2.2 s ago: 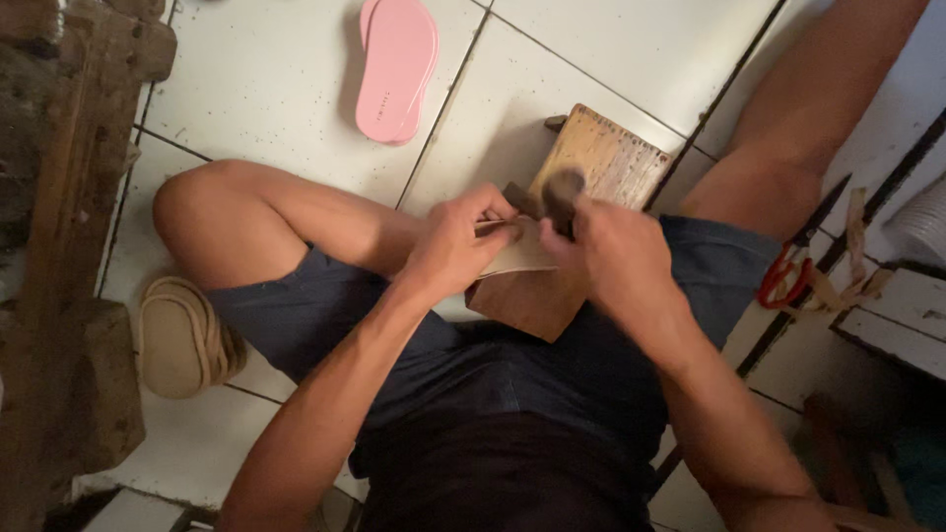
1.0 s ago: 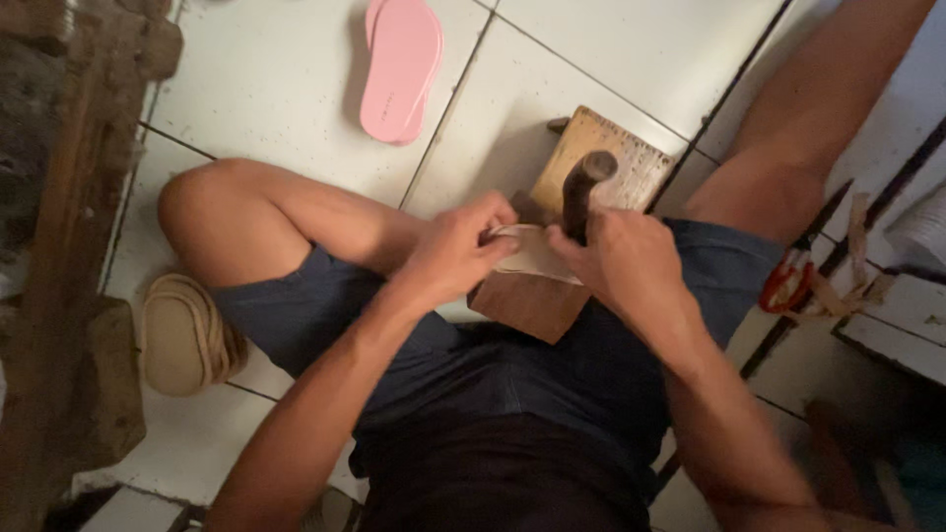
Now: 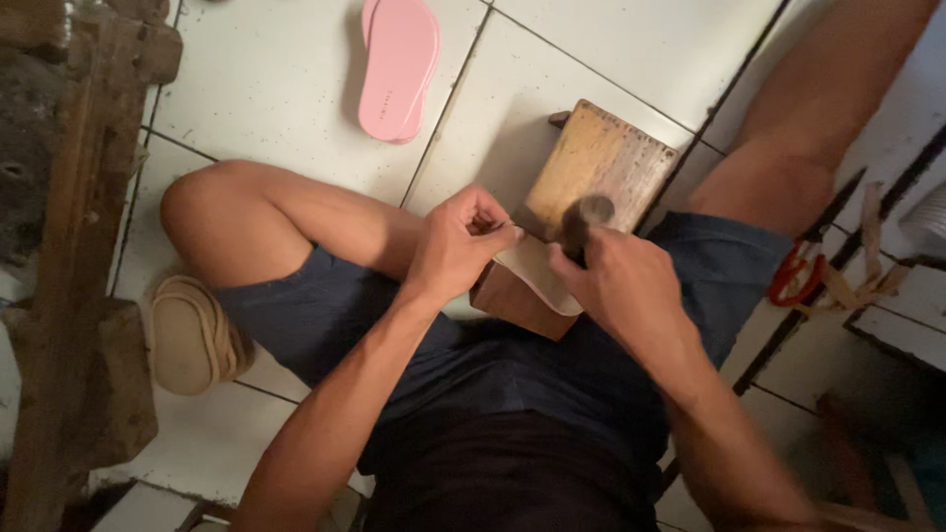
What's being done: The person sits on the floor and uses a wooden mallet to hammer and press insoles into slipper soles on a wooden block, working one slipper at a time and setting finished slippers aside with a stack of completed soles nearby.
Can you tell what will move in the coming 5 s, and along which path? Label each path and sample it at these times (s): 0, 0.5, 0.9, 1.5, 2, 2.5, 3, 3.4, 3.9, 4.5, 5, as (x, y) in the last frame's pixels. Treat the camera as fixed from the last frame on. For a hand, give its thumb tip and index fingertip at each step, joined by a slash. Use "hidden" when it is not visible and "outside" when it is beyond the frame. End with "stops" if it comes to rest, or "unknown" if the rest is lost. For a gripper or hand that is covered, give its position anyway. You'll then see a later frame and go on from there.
dark cobbler's hammer: (579, 229) (584, 214) (585, 211) (581, 198) (585, 213) (585, 208) (570, 196) (567, 203) (632, 286) (632, 278) (581, 268)
pink slipper sole with beige insole: (535, 272) (532, 279) (521, 282) (511, 275) (496, 272) (492, 266) (495, 260) (500, 263) (509, 267) (513, 287) (500, 282)
left hand: (518, 229)/(504, 218) (515, 237)/(505, 222) (515, 236)/(503, 220) (521, 228)/(510, 219) (520, 221)/(508, 214) (514, 230)/(502, 216) (512, 240)/(504, 221) (505, 249)/(499, 231) (507, 268)/(511, 223) (515, 274)/(503, 230) (502, 267)/(495, 231)
right hand: (552, 248)/(595, 260) (558, 246)/(598, 249) (557, 245)/(593, 244) (554, 233)/(592, 237) (557, 240)/(592, 244) (559, 243)/(598, 239) (556, 232)/(588, 221) (556, 236)/(590, 233) (595, 283)/(606, 245) (610, 305)/(625, 246) (553, 278)/(555, 231)

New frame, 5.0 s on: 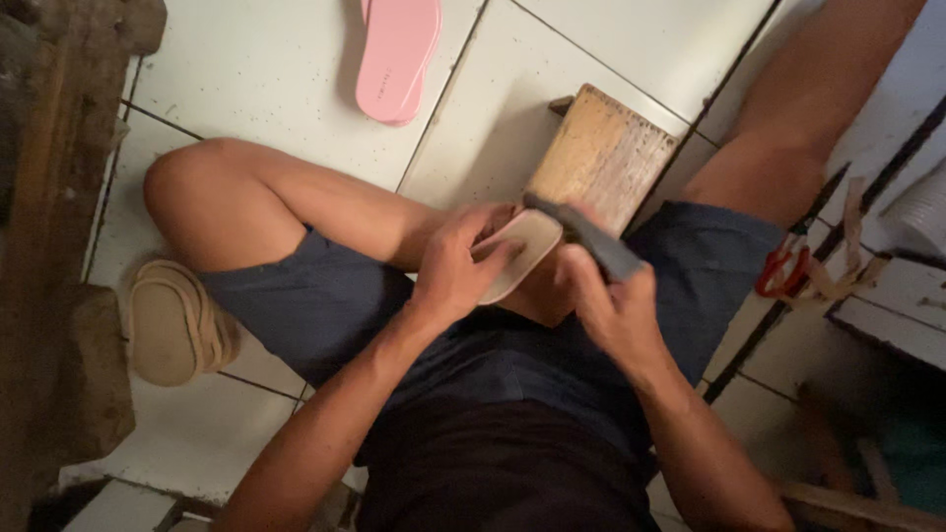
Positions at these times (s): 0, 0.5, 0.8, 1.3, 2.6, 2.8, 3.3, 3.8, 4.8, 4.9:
dark cobbler's hammer: (594, 241) (614, 246) (585, 296) (611, 250) (610, 286) (612, 298) (625, 265) (603, 294) (539, 272) (539, 272)
pink slipper sole with beige insole: (513, 256) (519, 251) (519, 253) (523, 223) (518, 268) (522, 271) (410, 32) (393, 32) stops
left hand: (513, 242)/(506, 207) (515, 238)/(505, 207) (516, 237)/(511, 213) (525, 227)/(522, 166) (535, 249)/(496, 257) (538, 278)/(502, 266) (455, 69)/(411, 21) (429, 167)/(397, 109) (315, 205)/(320, 192) (298, 192)/(304, 176)
right hand: (567, 251)/(568, 205) (598, 255)/(600, 211) (584, 307)/(580, 264) (598, 270)/(599, 225) (606, 302)/(597, 280) (613, 323)/(607, 282) (629, 292)/(607, 315) (631, 298)/(586, 280) outside outside

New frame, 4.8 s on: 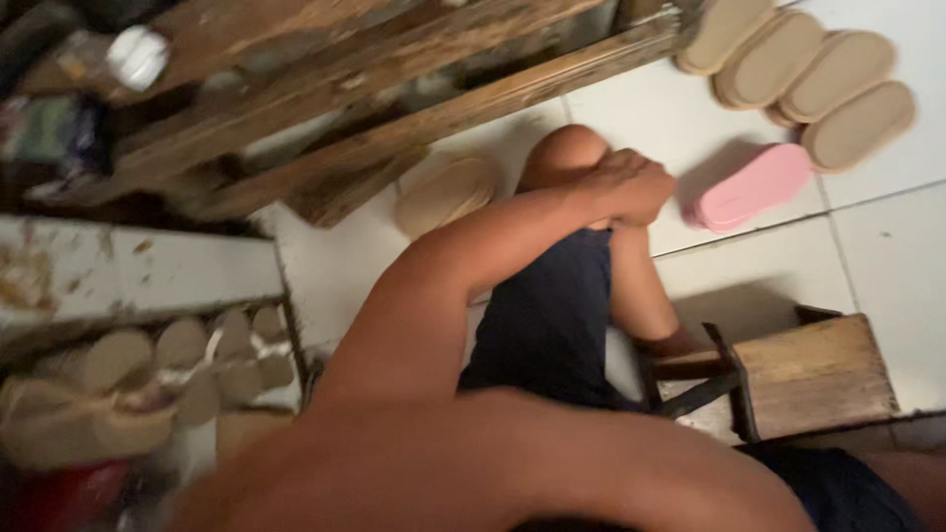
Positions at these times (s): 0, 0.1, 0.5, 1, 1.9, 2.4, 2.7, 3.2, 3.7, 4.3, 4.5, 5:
dark cobbler's hammer: (701, 395) (701, 395) (701, 395) (701, 395) (667, 384) (803, 444) (830, 516) (853, 381) (795, 293) (774, 360) (803, 329) (790, 336)
pink slipper sole with beige insole: (442, 199) (442, 199) (442, 199) (442, 199) (455, 175) (674, 263) (755, 345) (709, 319) (726, 325) (731, 336) (723, 339) (712, 339)
left hand: (645, 205)/(647, 203) (644, 191)/(648, 187) (640, 162)/(647, 159) (655, 152)/(657, 148) (473, 197)/(458, 147) (712, 298)/(744, 239) (803, 359)/(849, 322) (756, 303)/(767, 296) (806, 295)/(796, 284) (780, 302)/(777, 282) (779, 309)/(785, 296) (776, 309)/(775, 296)
right hand: outside/(124, 496) (186, 483)/(112, 443) (217, 377)/(171, 340) (206, 389)/(169, 352) (697, 381)/(714, 348) (818, 437)/(815, 418) (840, 484)/(861, 465) (841, 348)/(845, 350) (814, 307)/(839, 324) (809, 343)/(823, 363) (813, 333)/(830, 369) (808, 337)/(823, 361)

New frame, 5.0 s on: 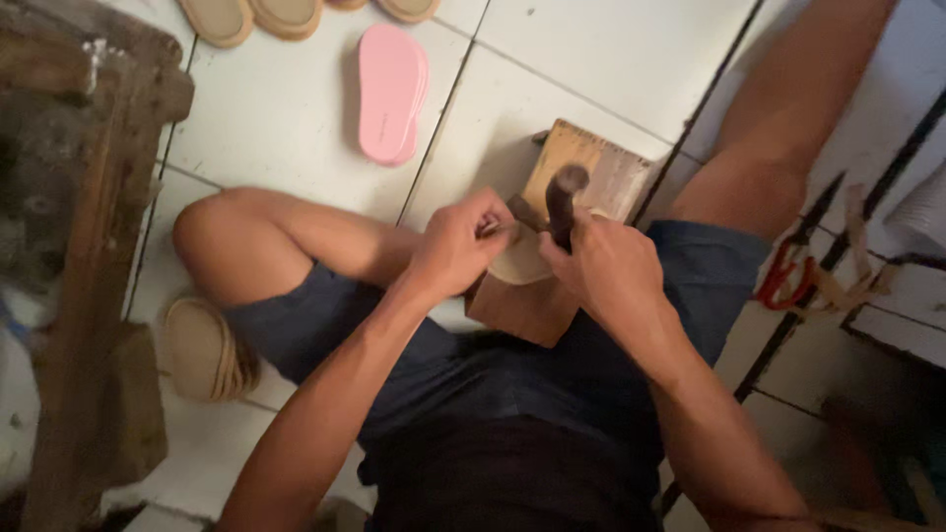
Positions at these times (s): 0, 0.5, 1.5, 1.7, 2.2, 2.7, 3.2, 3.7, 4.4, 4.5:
dark cobbler's hammer: (560, 207) (560, 221) (562, 190) (559, 212) (563, 198) (563, 184) (555, 200) (554, 218) (552, 192) (553, 216)
pink slipper sole with beige insole: (522, 256) (522, 256) (527, 267) (524, 268) (510, 270) (504, 274) (502, 272) (490, 274) (493, 263) (489, 263)

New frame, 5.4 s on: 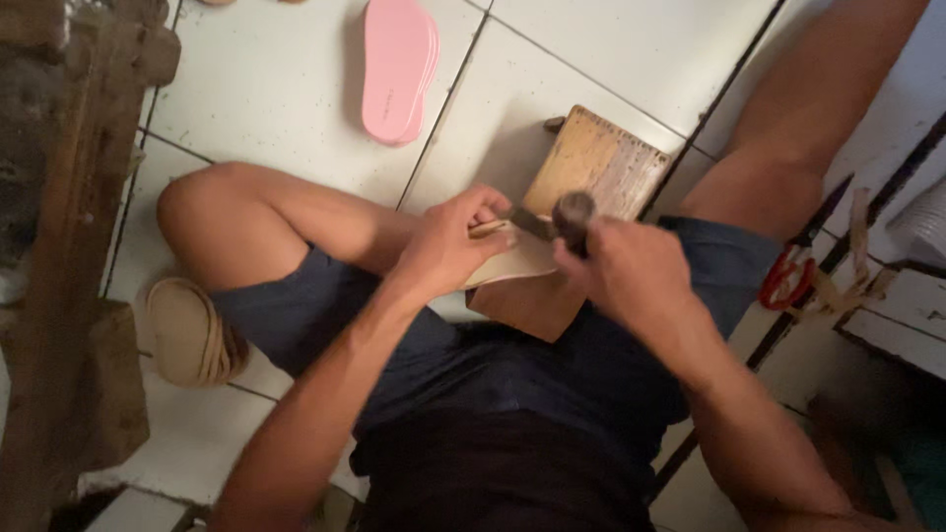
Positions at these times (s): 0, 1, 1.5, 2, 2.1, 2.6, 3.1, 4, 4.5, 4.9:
dark cobbler's hammer: (572, 223) (560, 197) (560, 225) (573, 228) (574, 213) (569, 200) (567, 218) (581, 214) (576, 196) (565, 196)
pink slipper sole with beige insole: (513, 257) (522, 254) (521, 258) (531, 267) (535, 266) (536, 276) (534, 284) (498, 278) (494, 271) (496, 264)
right hand: (554, 246)/(590, 244) (547, 229)/(577, 223) (546, 244)/(579, 248) (551, 254)/(580, 256) (553, 247)/(587, 256) (546, 242)/(579, 243) (549, 246)/(575, 238) (556, 247)/(586, 241) stops

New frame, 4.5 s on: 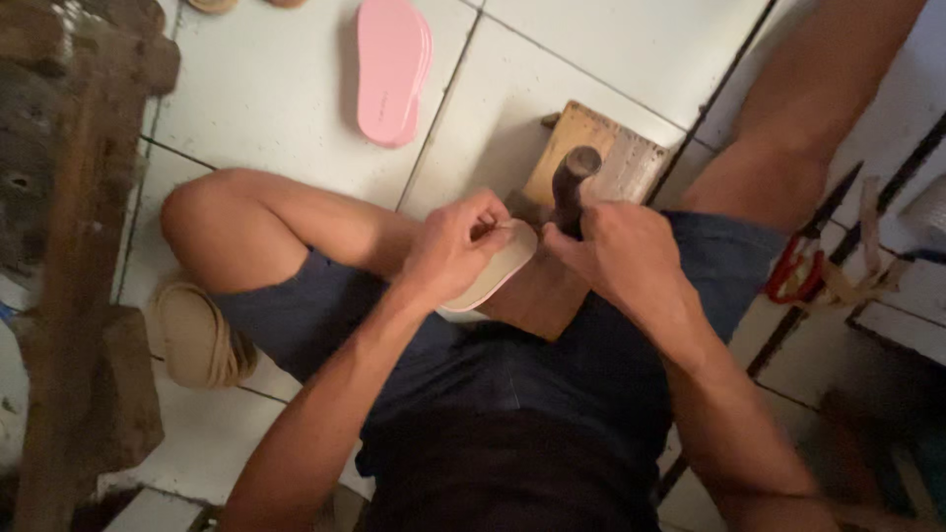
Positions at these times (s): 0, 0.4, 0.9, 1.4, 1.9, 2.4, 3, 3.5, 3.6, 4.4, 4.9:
dark cobbler's hammer: (569, 191) (558, 191) (539, 197) (644, 301) (611, 285) (601, 264) (608, 288) (603, 287) (582, 283) (585, 316) (571, 327)
pink slipper sole with beige insole: (489, 267) (491, 261) (498, 261) (501, 282) (506, 287) (504, 272) (495, 238) (490, 261) (492, 263) (506, 293) (373, 120)
left hand: (509, 233)/(501, 225) (507, 238)/(499, 228) (502, 245)/(493, 230) (488, 288)/(499, 252) (504, 277)/(493, 233) (491, 259)/(485, 228) (492, 237)/(470, 219) (509, 264)/(492, 234) (509, 263)/(483, 241) (511, 283)/(475, 288) (410, 151)/(361, 140)
right hand: (549, 234)/(587, 232) (545, 231)/(581, 237) (528, 232)/(562, 222) (606, 286)/(610, 236) (588, 301)/(599, 245) (578, 275)/(586, 226) (588, 298)/(595, 246) (581, 301)/(584, 253) (573, 299)/(579, 249) (571, 342)/(572, 291) (592, 306)/(554, 296)

